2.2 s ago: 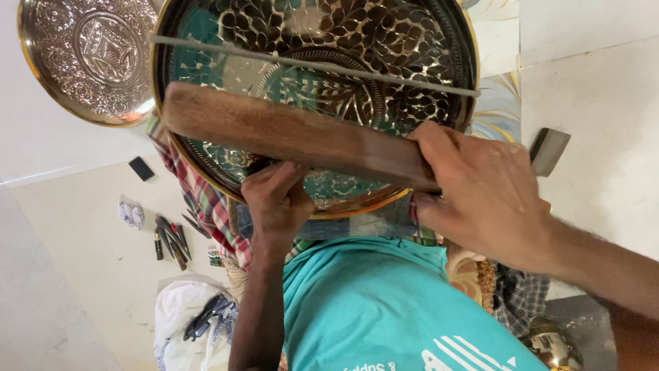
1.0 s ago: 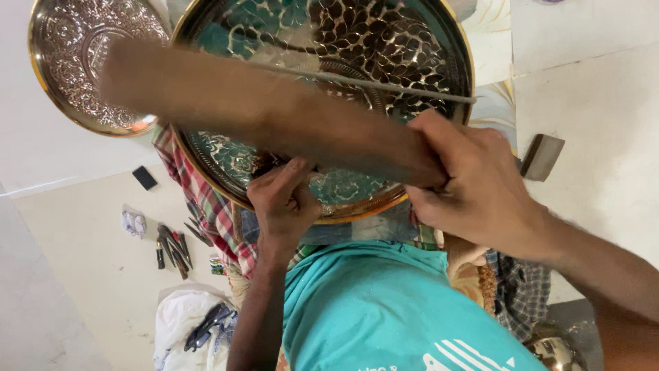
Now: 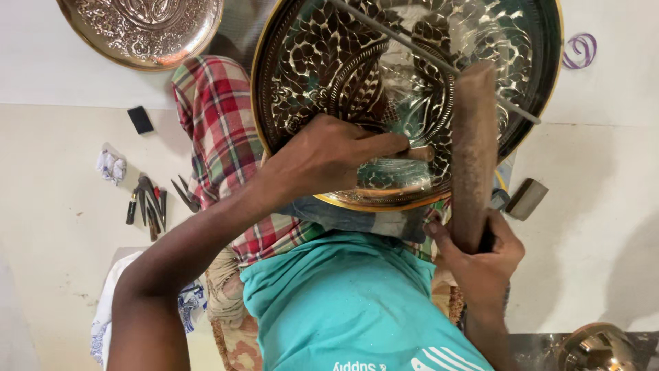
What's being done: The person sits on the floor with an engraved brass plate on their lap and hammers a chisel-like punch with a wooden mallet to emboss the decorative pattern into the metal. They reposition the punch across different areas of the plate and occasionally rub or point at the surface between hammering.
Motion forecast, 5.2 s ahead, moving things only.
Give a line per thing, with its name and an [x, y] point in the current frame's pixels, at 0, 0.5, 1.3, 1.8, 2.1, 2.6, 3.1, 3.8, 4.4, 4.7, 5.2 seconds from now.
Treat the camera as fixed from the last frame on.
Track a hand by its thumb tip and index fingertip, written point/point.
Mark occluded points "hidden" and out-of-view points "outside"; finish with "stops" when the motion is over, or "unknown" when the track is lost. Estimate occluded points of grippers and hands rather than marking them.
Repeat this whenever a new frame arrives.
wooden mallet stick: [473, 163] [464, 125] [523, 131] [489, 142] [455, 157] [514, 170] [566, 191] [426, 145] [347, 81] [362, 159] [339, 132]
small metal chisel punch: [407, 154] [411, 151] [412, 158] [414, 165] [412, 167] [417, 173] [414, 167] [361, 174] [354, 173] hidden hidden
left hand: [362, 161]/[406, 142] [372, 167]/[406, 143] [377, 171]/[407, 148] [362, 166]/[409, 152] [358, 168]/[410, 153] [361, 168]/[412, 155] [369, 170]/[413, 151] [355, 183]/[369, 168] [342, 181]/[354, 171] [335, 182]/[350, 177] [336, 188]/[354, 171]
right hand: [437, 226]/[458, 217] [457, 206]/[476, 186] [445, 211]/[466, 194] [440, 216]/[454, 205] [435, 222]/[451, 214] [440, 221]/[457, 215] [448, 212]/[469, 208] [428, 221]/[450, 208] [442, 204]/[457, 170] [452, 205]/[460, 167] [449, 209]/[455, 171]

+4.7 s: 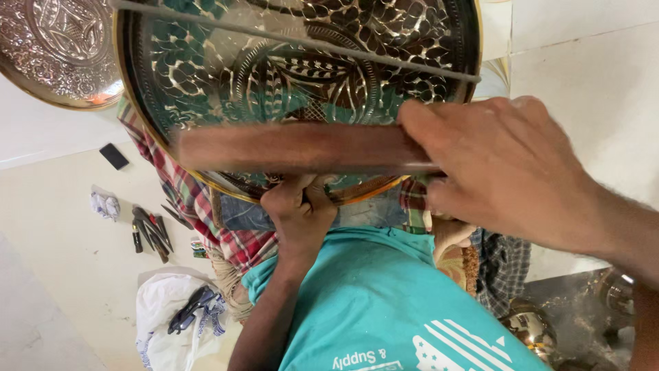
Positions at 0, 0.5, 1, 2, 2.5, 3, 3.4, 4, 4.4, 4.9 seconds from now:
wooden mallet stick: [324, 149] [293, 127] [333, 146] [322, 129] [322, 69] [349, 92] [472, 176] [448, 161] [435, 145] [504, 158]
small metal chisel punch: hidden hidden hidden [333, 173] [337, 160] [293, 155] [388, 172] [387, 166] stops
left hand: [312, 174]/[323, 167] [315, 179]/[325, 159] [316, 178]/[326, 165] [318, 191]/[329, 151] [313, 179]/[327, 150] [317, 165]/[309, 144] [363, 189]/[385, 166] [334, 166]/[396, 153] [332, 165]/[400, 152] [337, 161]/[399, 156]
right hand: [431, 177]/[431, 135] [429, 182]/[427, 140] [446, 183]/[444, 148] [435, 187]/[436, 151] [434, 177]/[443, 146] [431, 182]/[435, 143] [403, 231]/[415, 227] [432, 205]/[446, 202] [429, 204]/[442, 195] [423, 197]/[439, 196]

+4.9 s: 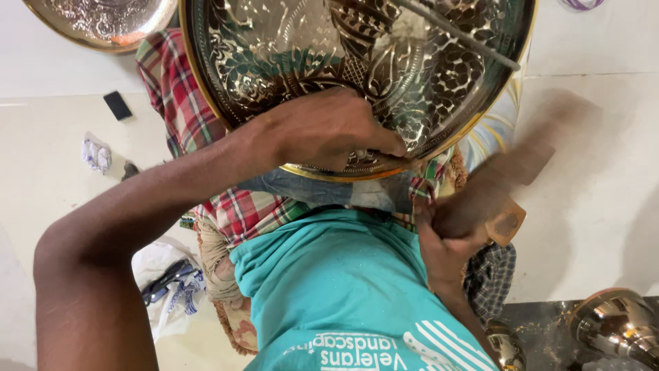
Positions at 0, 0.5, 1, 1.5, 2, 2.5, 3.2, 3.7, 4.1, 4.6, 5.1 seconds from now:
wooden mallet stick: [505, 173] [545, 206] [502, 204] [428, 176] [465, 185] [440, 161] [452, 182] [548, 196] [497, 188] [442, 156] [488, 188]
left hand: [348, 147]/[410, 151] [350, 144]/[413, 153] [349, 149]/[405, 156] [351, 152]/[404, 162] [344, 148]/[401, 161] [342, 154]/[403, 154] [342, 151]/[398, 155] [336, 160]/[403, 147] [351, 160]/[399, 152] [364, 157]/[404, 152] [360, 159]/[403, 155]
right hand: [421, 202]/[437, 203] [418, 205]/[433, 198] [415, 202]/[435, 199] [413, 202]/[429, 200] [409, 206]/[421, 203] [403, 212]/[417, 195] [420, 211]/[429, 210] [428, 214]/[451, 210] [423, 207]/[440, 212] [417, 209]/[430, 199] [419, 208]/[433, 202]

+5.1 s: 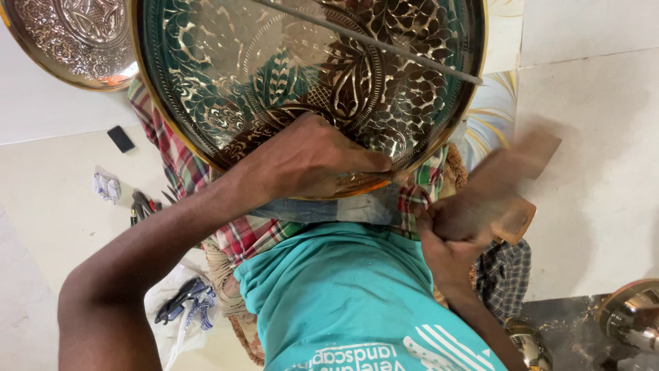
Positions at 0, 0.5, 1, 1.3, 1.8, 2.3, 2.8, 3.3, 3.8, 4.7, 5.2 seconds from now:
wooden mallet stick: [492, 185] [536, 212] [529, 163] [509, 181] [367, 109] [319, 126] [316, 122] [311, 107] [329, 127] [343, 74] [388, 107]
small metal chisel punch: [385, 176] [386, 177] [330, 127] [322, 132] [327, 147] hidden hidden hidden hidden [348, 142] [351, 144]
left hand: [352, 170]/[395, 162] [359, 174]/[395, 165] [330, 141]/[349, 117] [324, 146]/[322, 114] [303, 153]/[328, 134] [302, 156]/[314, 144] [301, 160]/[314, 146] [298, 163]/[313, 149] [301, 161]/[318, 145] [310, 158]/[337, 133] [312, 161]/[353, 131]
right hand: [422, 211]/[436, 204] [423, 204]/[437, 200] [421, 213]/[436, 209] [396, 188]/[415, 186] [420, 188]/[435, 150] [426, 180]/[431, 140] [422, 181]/[422, 140] [432, 180]/[430, 144] [435, 189]/[440, 149] [427, 167]/[443, 124] [388, 203]/[403, 177]

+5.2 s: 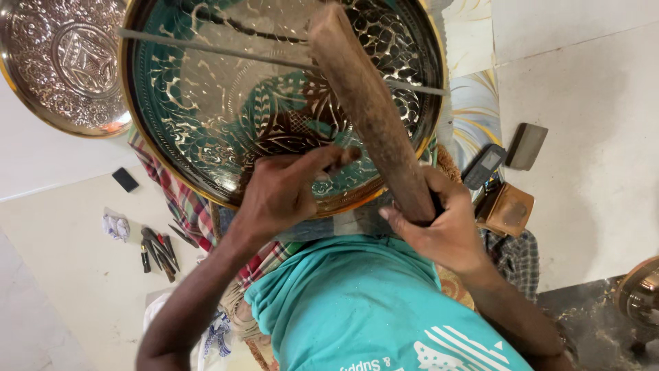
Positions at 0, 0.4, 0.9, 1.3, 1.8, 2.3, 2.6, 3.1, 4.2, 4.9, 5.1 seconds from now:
wooden mallet stick: [375, 118] [496, 104] [399, 121] [447, 136] [385, 149] [451, 165] [439, 154] [469, 151] [460, 158] [451, 151] [442, 154]
small metal chisel punch: [343, 159] [346, 168] [350, 167] [354, 171] [356, 174] [365, 175] [367, 174] [371, 168] [384, 159] [387, 163] [387, 165]
left hand: [308, 179]/[344, 146] [308, 187]/[343, 157] [314, 184]/[348, 157] [313, 186]/[353, 160] [317, 187]/[356, 160] [336, 191]/[360, 165] [322, 185]/[364, 160] [332, 177]/[367, 155] [330, 174]/[383, 145] [334, 167]/[396, 151] [334, 169]/[395, 153]
right hand: [387, 211]/[398, 184] [417, 193]/[434, 174] [420, 202]/[429, 171] [412, 202]/[426, 181] [405, 203]/[416, 188] [413, 209]/[421, 197] [419, 213]/[428, 197] [422, 204]/[436, 193] [403, 226]/[416, 206] [424, 199]/[437, 191] [423, 199]/[436, 192]

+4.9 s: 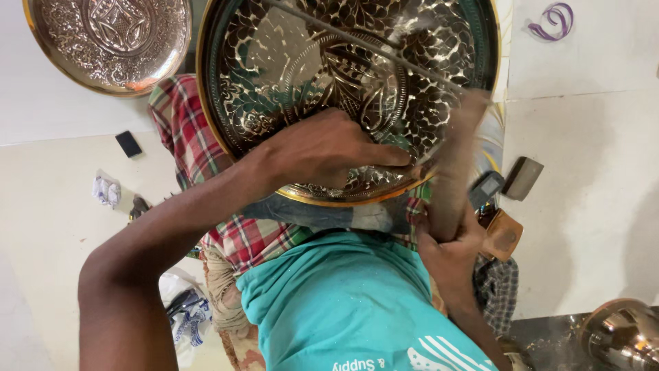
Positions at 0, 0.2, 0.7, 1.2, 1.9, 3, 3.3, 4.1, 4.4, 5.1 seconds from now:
wooden mallet stick: [456, 170] [446, 172] [491, 178] [441, 178] [448, 176] [449, 168] [459, 180] [453, 189] [507, 208] [431, 186]
small metal chisel punch: [399, 170] [399, 171] [399, 173] [397, 176] [394, 181] [396, 161] [408, 181] [400, 186] stops
left hand: [346, 166]/[411, 159] [346, 168]/[409, 160] [344, 169]/[406, 162] [346, 165]/[405, 166] [357, 175]/[401, 172] [359, 172]/[405, 154] [364, 167]/[420, 171] [354, 164]/[411, 174] [354, 174]/[412, 175] [352, 175]/[415, 178]
right hand: [424, 212]/[437, 206] [422, 213]/[435, 208] [419, 213]/[432, 205] [412, 212]/[422, 211] [407, 218]/[418, 209] [407, 219]/[418, 207] [399, 224]/[413, 214] [416, 221]/[430, 214] [415, 217]/[428, 215] [411, 217]/[420, 215]

